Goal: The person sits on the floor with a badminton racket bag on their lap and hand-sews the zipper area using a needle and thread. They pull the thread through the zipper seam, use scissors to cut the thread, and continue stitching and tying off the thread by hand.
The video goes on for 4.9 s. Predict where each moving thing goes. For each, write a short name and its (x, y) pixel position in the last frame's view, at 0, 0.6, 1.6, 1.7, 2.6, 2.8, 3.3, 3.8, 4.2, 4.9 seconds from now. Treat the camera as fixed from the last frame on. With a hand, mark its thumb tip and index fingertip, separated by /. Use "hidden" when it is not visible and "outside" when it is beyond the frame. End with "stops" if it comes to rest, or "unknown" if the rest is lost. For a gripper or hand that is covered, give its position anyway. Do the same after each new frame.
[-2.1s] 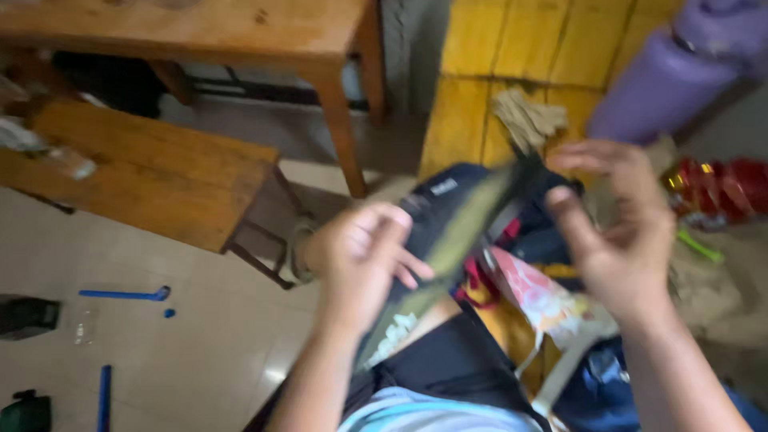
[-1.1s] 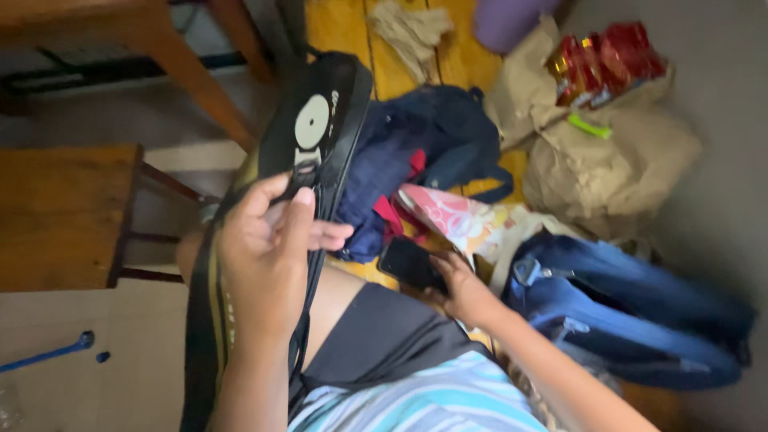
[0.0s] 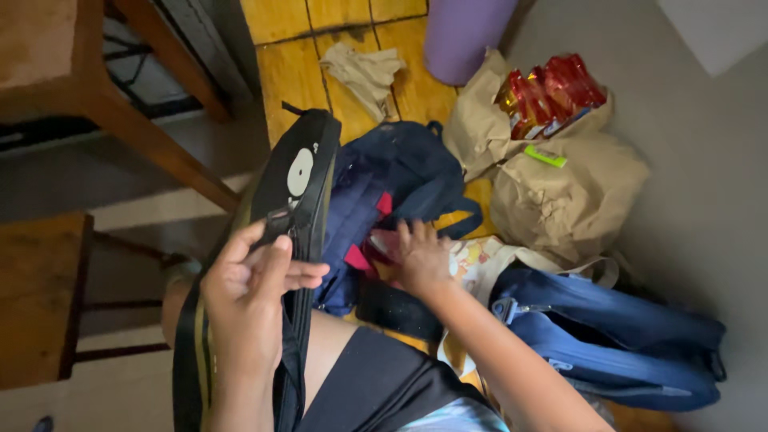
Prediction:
black and olive racket bag: (258, 276) (235, 255) (226, 293) (227, 310) (213, 223) (220, 239) (228, 239) (226, 248) (246, 292) (302, 290)
navy bag with red handles: (358, 216) (354, 195) (239, 127) stops
floral tote bag: (470, 262) (442, 264) stops
left hand: (284, 239)/(289, 221) (239, 228)/(248, 209) (306, 230)/(310, 203) (321, 230)/(322, 203) (355, 187)/(338, 182) (339, 186)/(321, 178) (346, 182)/(332, 159) (333, 209)/(317, 173) (321, 226)/(317, 199) (387, 292)/(386, 291)
right hand: (389, 275)/(397, 216) (358, 122)/(350, 109) (404, 281)/(398, 256) (384, 313)/(376, 284) (243, 235)/(255, 205) (240, 244)/(251, 216) (264, 249)/(264, 230) (398, 336)/(392, 330) (483, 373)/(467, 370) (466, 303)/(478, 286)

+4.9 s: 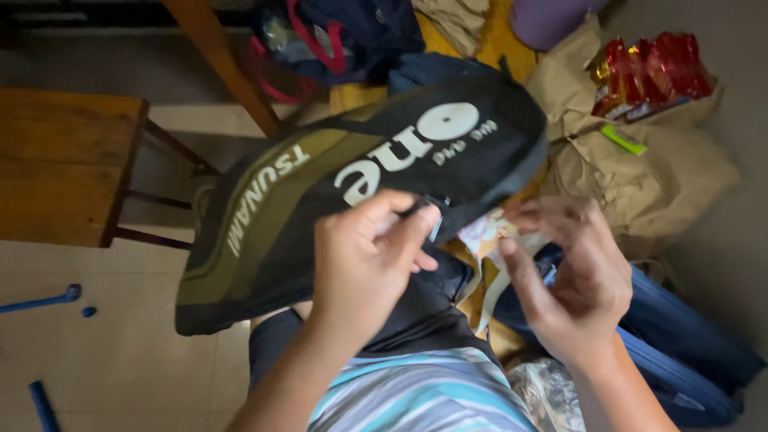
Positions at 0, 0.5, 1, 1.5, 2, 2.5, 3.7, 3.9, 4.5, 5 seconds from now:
black and olive racket bag: (354, 198) (352, 237) (353, 238) (348, 234) (354, 229) (351, 227) (351, 231) (350, 230) (344, 236) (340, 235)
sewing needle with thread: hidden hidden (463, 261) (454, 256) hidden hidden (472, 238) (466, 237) (458, 246) (497, 234)
left hand: (433, 213)/(430, 216) (445, 256)/(447, 253) (445, 260)/(453, 256) (439, 252)/(443, 252) (434, 255)/(436, 245) (445, 260)/(452, 234) (450, 261)/(458, 234) (446, 262)/(449, 237) (447, 266)/(445, 245) (449, 235)/(441, 234)
right hand: (504, 239)/(521, 223) (489, 259)/(473, 224) (485, 261)/(483, 236) (463, 283)/(454, 269) (476, 305)/(478, 302) (499, 269)/(500, 249) (490, 261)/(487, 233) (485, 264)/(481, 233) (467, 255)/(457, 237) (536, 240)/(525, 224)

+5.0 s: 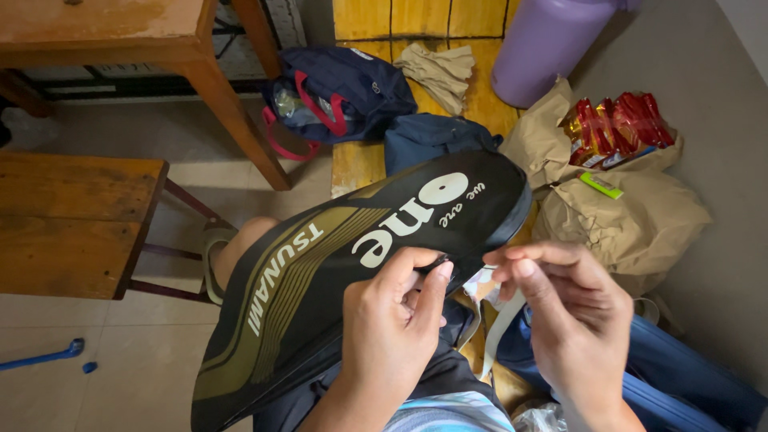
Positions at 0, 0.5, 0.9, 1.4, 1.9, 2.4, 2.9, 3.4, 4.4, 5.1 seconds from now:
sewing needle with thread: (492, 266) (488, 273) (484, 278) (480, 285) (467, 273) (472, 272) (466, 259) (463, 253) (472, 251) (471, 234)
left hand: (450, 269)/(442, 268) (452, 271)/(441, 273) (450, 278)/(449, 260) (448, 247)/(442, 242) (449, 251)/(440, 249) (449, 244)/(441, 244) (446, 247)/(439, 243) (447, 253)/(437, 256) (453, 247)/(450, 247) (448, 240)/(440, 242)
right hand: (526, 269)/(515, 256) (555, 262)/(543, 255) (571, 250)/(561, 242) (488, 292)/(492, 277) (481, 293)/(486, 270) (483, 281)/(489, 273) (475, 275)/(482, 269) (471, 269)/(476, 266) (489, 270)/(501, 236) (498, 241)/(495, 231)

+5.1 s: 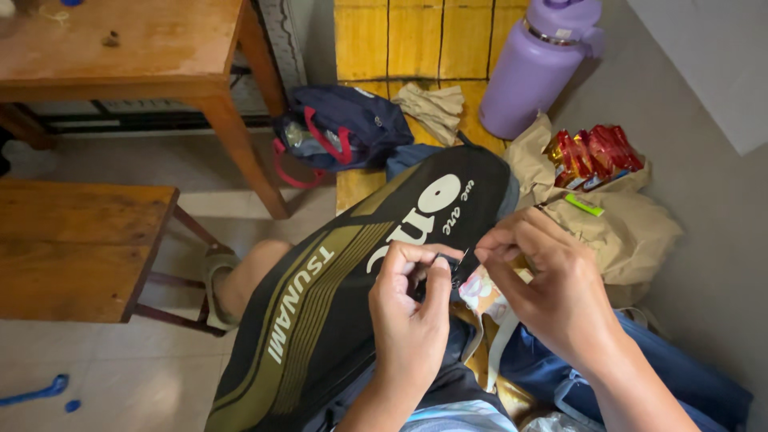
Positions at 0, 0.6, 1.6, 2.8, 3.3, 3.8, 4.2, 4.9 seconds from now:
black and olive racket bag: (354, 294) (352, 296) (349, 302) (345, 310) (344, 311) (347, 312) (344, 312) (344, 302)
sewing needle with thread: (466, 253) (481, 257) (479, 262) (475, 268) stops
left hand: (445, 260)/(437, 262) (451, 263)/(444, 267) (447, 265)/(442, 269) (455, 274)/(454, 274) (455, 273)/(455, 275) (458, 274)/(457, 276) (463, 274)/(459, 277) (459, 258)/(458, 257)
right hand: (492, 259)/(489, 249) (488, 252)/(484, 242) (487, 255)/(489, 245) (488, 260)/(486, 259) (497, 266)/(492, 264) (490, 263)/(491, 263) (494, 259)/(490, 263) (496, 283)/(493, 278)

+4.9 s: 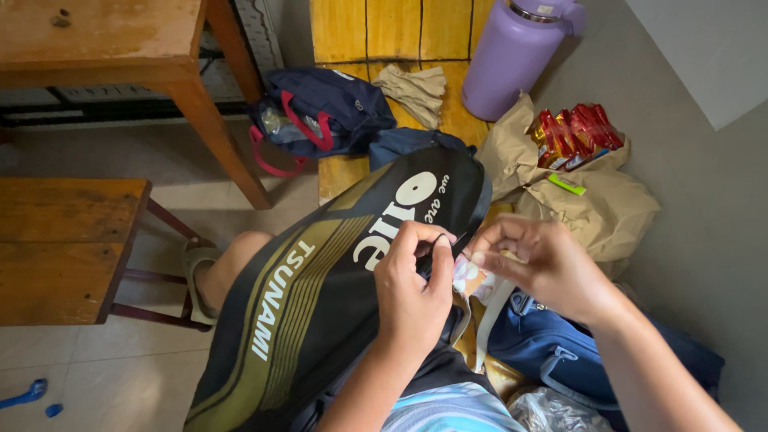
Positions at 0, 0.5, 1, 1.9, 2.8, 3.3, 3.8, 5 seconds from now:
black and olive racket bag: (336, 290) (343, 287) (344, 288) (343, 287) (355, 285) (360, 283) (382, 272) (386, 270)
sewing needle with thread: (463, 253) (469, 234) (466, 238) hidden hidden hidden hidden (505, 263)
left hand: (445, 240)/(444, 240) (449, 239)/(448, 239) (444, 237)/(442, 238) (442, 238)/(436, 241) (471, 244)/(473, 236) (463, 238)/(465, 227) (470, 245)/(473, 231) (479, 241)/(482, 231)
right hand: (481, 262)/(478, 258) (480, 243)/(467, 223) (483, 240)/(483, 232) (509, 205)/(512, 144) (505, 213)/(528, 150) (529, 217)/(571, 154) (534, 269)/(528, 252) (518, 270)/(520, 259)

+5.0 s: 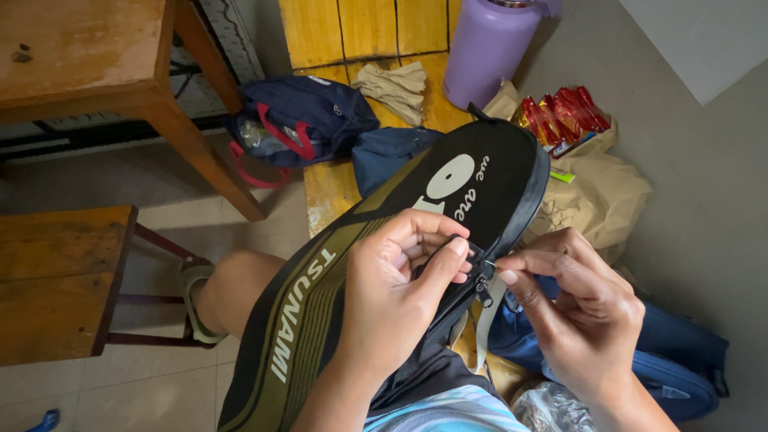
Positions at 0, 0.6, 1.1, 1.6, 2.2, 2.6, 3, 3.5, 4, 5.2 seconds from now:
sewing needle with thread: (493, 264) (492, 267) (491, 266) (497, 257) (496, 254) (493, 258) (497, 257) (484, 253) (485, 256) (482, 251)
left hand: (461, 246)/(464, 234) (466, 245)/(469, 236) (472, 242)/(475, 237) (465, 234)/(469, 226) (465, 235)/(470, 227) (464, 235)/(469, 229) (470, 238)/(475, 228) (296, 249)/(286, 215) (473, 251)/(468, 249) (473, 248)/(466, 250)
right hand: (508, 271)/(508, 259) (503, 273)/(506, 260) (501, 271)/(504, 262) (516, 270)/(516, 251) (511, 264)/(514, 256) (505, 268)/(505, 266) (511, 267)/(510, 263) (497, 259)/(495, 259) (494, 263)/(494, 262) (491, 260)/(493, 244)

